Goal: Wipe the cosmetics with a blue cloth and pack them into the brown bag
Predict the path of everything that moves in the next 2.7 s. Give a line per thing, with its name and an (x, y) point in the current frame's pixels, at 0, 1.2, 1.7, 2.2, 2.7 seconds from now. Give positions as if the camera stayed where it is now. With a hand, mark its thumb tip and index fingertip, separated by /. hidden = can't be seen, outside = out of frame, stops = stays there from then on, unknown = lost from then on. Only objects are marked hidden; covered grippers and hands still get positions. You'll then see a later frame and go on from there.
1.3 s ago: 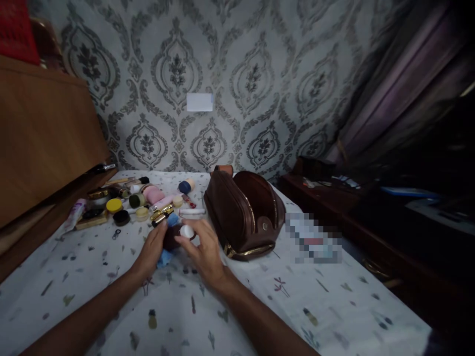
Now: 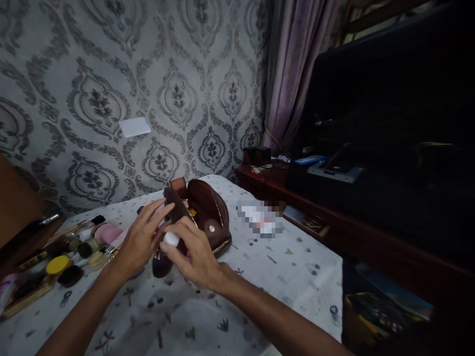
left hand: (168, 224)/(174, 206) (177, 227)/(183, 212) stops
right hand: (162, 247)/(159, 238) (191, 190)/(190, 191) (186, 197)/(187, 191) stops

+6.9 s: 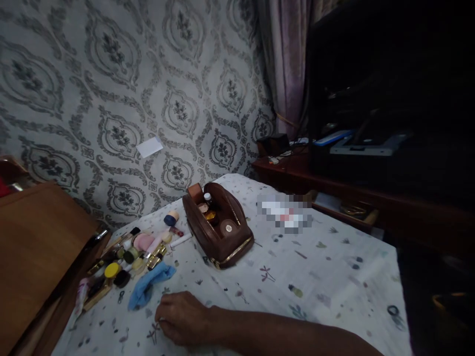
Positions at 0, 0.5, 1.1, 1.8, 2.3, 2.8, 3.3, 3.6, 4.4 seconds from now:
round green jar: (131, 255) (131, 255) (131, 255) (131, 255) (131, 255) (131, 255) (128, 263) (127, 271) (127, 271)
right hand: (160, 330)/(156, 325) (162, 319)/(155, 320) (166, 307)/(160, 316) (165, 302)/(163, 308) (167, 302)/(163, 309) (164, 302)/(162, 310) (166, 303)/(163, 310) (165, 303)/(162, 311) (171, 303)/(162, 309)

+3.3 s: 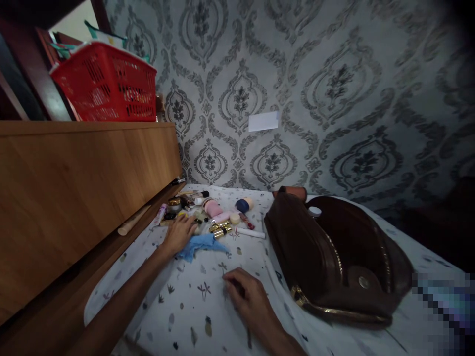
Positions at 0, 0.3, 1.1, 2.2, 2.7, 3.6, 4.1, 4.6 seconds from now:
blue cloth: (200, 244) (200, 244) (200, 244) (212, 246) (209, 243) (217, 250) (221, 246) (212, 253)
cream tube with white cap: hidden hidden hidden (230, 241) (227, 240) (232, 252) stops
left hand: (195, 225)/(197, 219) (193, 218)/(193, 219) (201, 202)/(201, 196) (202, 248)/(208, 239) (198, 241)/(203, 241) (220, 240)/(219, 242) (222, 241)/(225, 236) (218, 238)/(220, 237)
right hand: (230, 283)/(223, 285) (229, 282)/(222, 285) (231, 286)/(222, 283) (239, 273)/(238, 252) (233, 260)/(236, 248) (240, 271)/(238, 255) stops

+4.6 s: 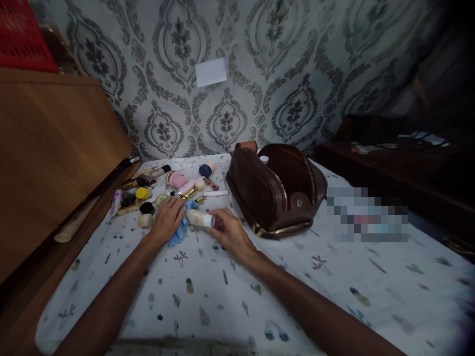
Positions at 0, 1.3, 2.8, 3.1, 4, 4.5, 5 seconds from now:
blue cloth: (182, 223) (186, 223) hidden (177, 245) (173, 228) (177, 231) (192, 248)
left hand: (186, 207)/(188, 206) (189, 208)/(188, 211) (199, 218)/(199, 217) (193, 213)/(192, 222) (175, 195)/(181, 209) (169, 194)/(184, 198) (196, 223)/(205, 206)
right hand: (209, 228)/(206, 216) (205, 228)/(204, 213) (204, 227)/(202, 215) (206, 223)/(205, 213) (214, 211)/(217, 214) (205, 225)/(203, 218) (203, 232)/(206, 220)

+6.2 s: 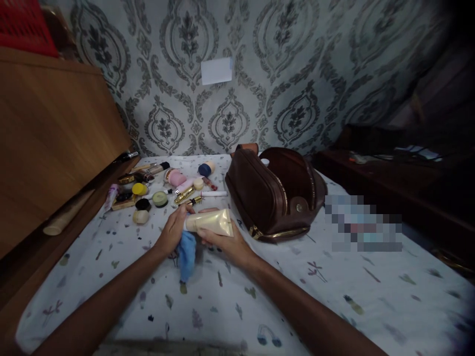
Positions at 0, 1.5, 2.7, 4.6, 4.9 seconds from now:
blue cloth: (186, 252) (194, 238) hidden (206, 217) (206, 217)
cream tube with white cap: (210, 222) (209, 214) (210, 217) (265, 162) (263, 166)
left hand: (184, 205)/(192, 216) (195, 222)/(197, 210) unknown
right hand: (199, 231)/(199, 216) (201, 227)/(201, 224) (230, 230)/(230, 210) (272, 164)/(269, 158) (268, 164)/(266, 160)

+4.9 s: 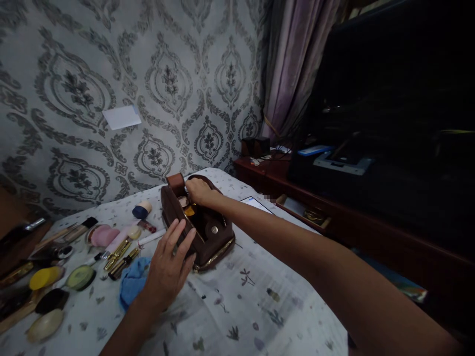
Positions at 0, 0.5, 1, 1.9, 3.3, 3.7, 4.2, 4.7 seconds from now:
blue cloth: (134, 281) (134, 281) (134, 281) (132, 317) (132, 293) (139, 295) (139, 309) (141, 309)
left hand: (189, 250)/(196, 230) (188, 250)/(196, 230) (182, 253)/(184, 229) (138, 289)/(143, 278) unknown
right hand: (189, 194)/(188, 190) (191, 194)/(190, 187) (154, 320)/(173, 303) (149, 290)/(141, 284) (142, 272)/(151, 272) (140, 286)/(144, 285) (135, 281)/(147, 286) (138, 279)/(148, 284)

